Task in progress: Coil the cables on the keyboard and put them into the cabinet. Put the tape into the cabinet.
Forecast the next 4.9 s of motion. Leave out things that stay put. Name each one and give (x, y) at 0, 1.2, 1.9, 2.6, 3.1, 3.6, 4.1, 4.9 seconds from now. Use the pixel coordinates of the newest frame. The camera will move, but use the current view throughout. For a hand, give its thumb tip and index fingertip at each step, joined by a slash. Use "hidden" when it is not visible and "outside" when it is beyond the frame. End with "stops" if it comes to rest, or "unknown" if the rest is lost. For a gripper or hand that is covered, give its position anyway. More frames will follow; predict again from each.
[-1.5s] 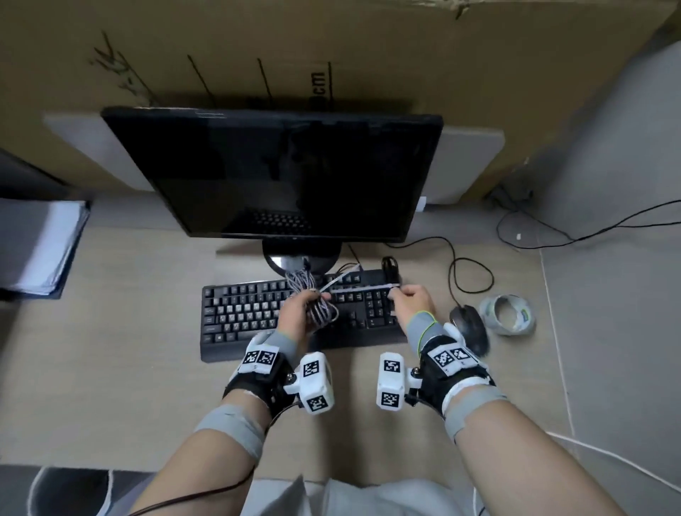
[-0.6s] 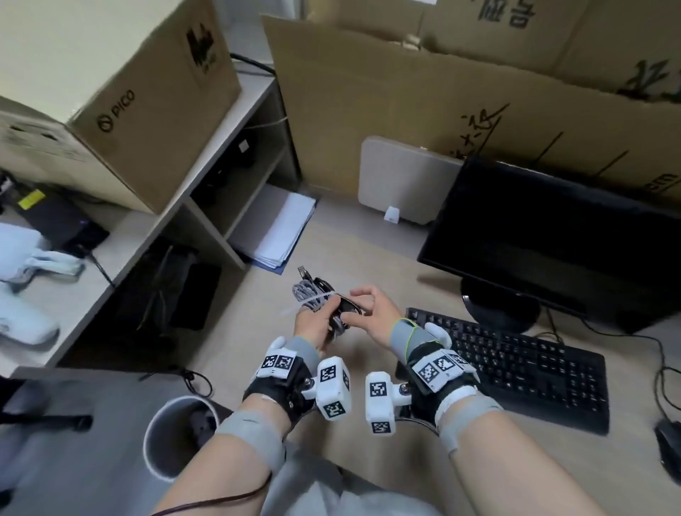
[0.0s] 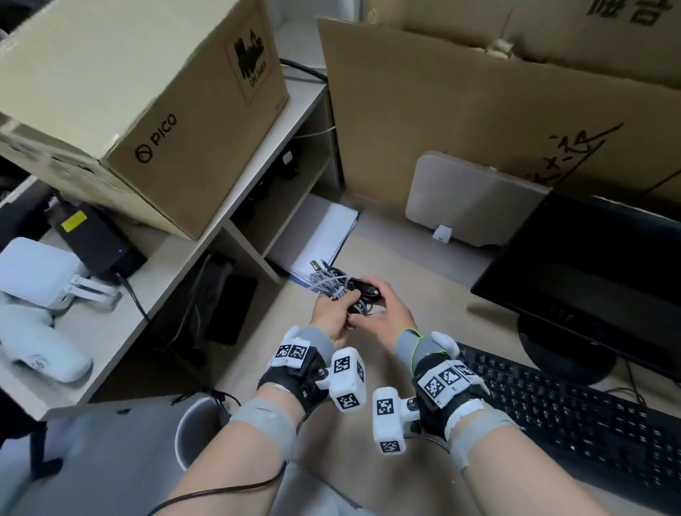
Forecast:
bundle of grey and black cables: (343, 287) (264, 218) (254, 227) stops
roll of clear tape: outside outside outside outside outside outside (654, 426) (370, 333)
left hand: (357, 296)/(360, 294) (265, 264)/(277, 262) (271, 267)/(282, 265) (488, 362)/(490, 369) (680, 437)/outside outside (680, 428)/(658, 427) (297, 331)/(301, 334)
right hand: (349, 321)/(359, 281) (269, 221)/(279, 212) (300, 233)/(299, 222) (552, 441)/(557, 427) outside outside outside (374, 337)/(383, 350)

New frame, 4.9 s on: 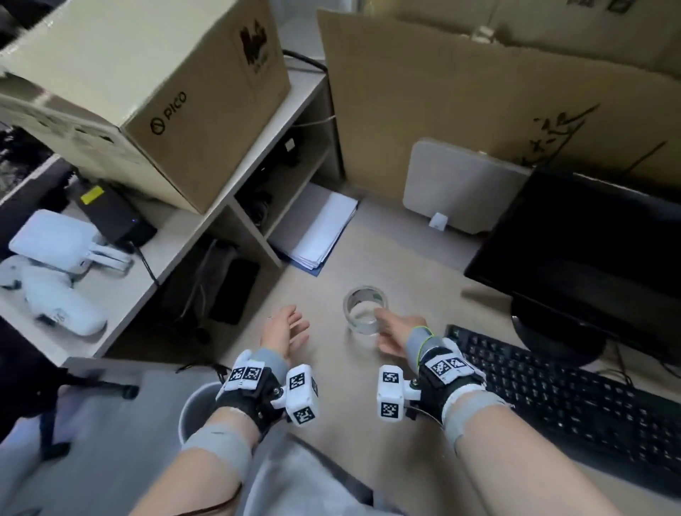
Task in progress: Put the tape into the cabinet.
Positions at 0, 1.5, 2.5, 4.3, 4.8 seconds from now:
roll of clear tape: (365, 310) hidden (294, 200) stops
left hand: (296, 306)/(300, 309) (306, 265)/(300, 256) (305, 260)/(298, 249) (300, 254)/(298, 252) (301, 256)/(300, 254)
right hand: (369, 312)/(377, 326) (319, 230)/(322, 226) (329, 233)/(329, 232) (319, 224)/(323, 225) (318, 231)/(321, 228)

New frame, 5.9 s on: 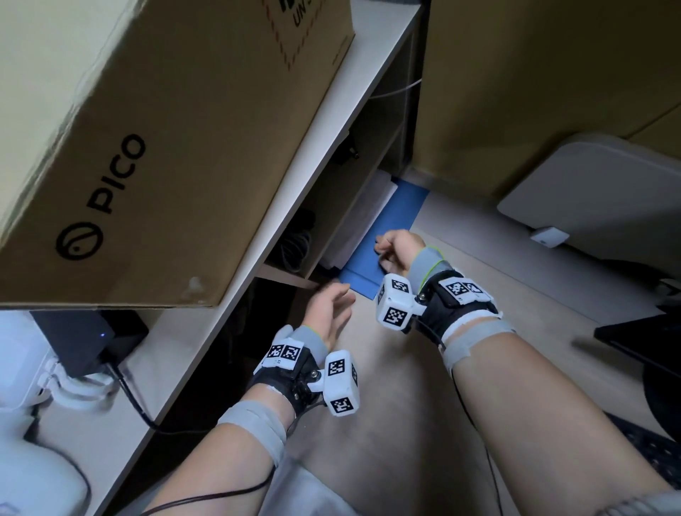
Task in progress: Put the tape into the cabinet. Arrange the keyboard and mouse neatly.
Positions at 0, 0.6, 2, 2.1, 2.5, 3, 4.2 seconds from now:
black keyboard: (641, 445) (641, 445) outside outside outside outside outside
left hand: (349, 288)/(351, 288) (352, 286)/(346, 284) (604, 459)/(546, 428) (609, 461)/(539, 429) (579, 440)/(537, 429) (557, 454)/(506, 424) outside
right hand: (382, 252)/(383, 242) (381, 261)/(391, 245) outside outside outside outside outside

